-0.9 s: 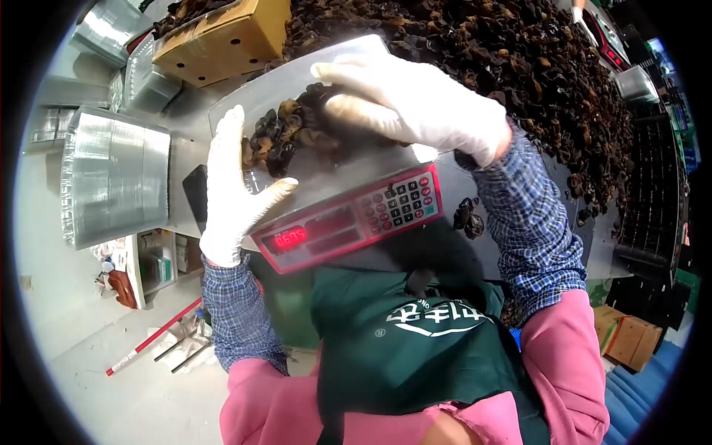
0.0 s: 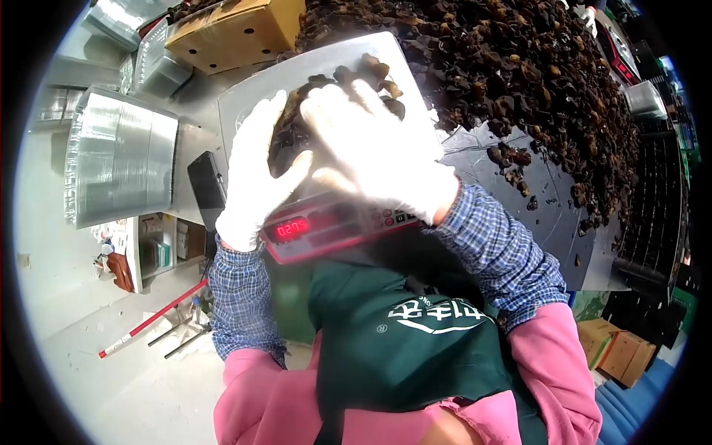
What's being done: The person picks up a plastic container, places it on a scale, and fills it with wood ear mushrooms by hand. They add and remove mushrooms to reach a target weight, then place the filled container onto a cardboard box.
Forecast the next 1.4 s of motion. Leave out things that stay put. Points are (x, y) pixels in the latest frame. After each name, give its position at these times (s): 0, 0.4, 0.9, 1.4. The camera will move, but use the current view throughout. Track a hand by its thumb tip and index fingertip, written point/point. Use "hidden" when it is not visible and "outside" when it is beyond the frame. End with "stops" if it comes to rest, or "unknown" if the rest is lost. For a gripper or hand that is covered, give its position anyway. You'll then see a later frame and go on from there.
bunch of dark wood ear mushrooms: (332, 98) (326, 113) stops
left hand: (302, 153)/(284, 101) (312, 164)/(277, 96) (241, 146)/(207, 105) (225, 170)/(208, 145)
right hand: (316, 171)/(315, 108) (315, 165)/(303, 102) (473, 16)/(428, 8) (452, 95)/(438, 95)

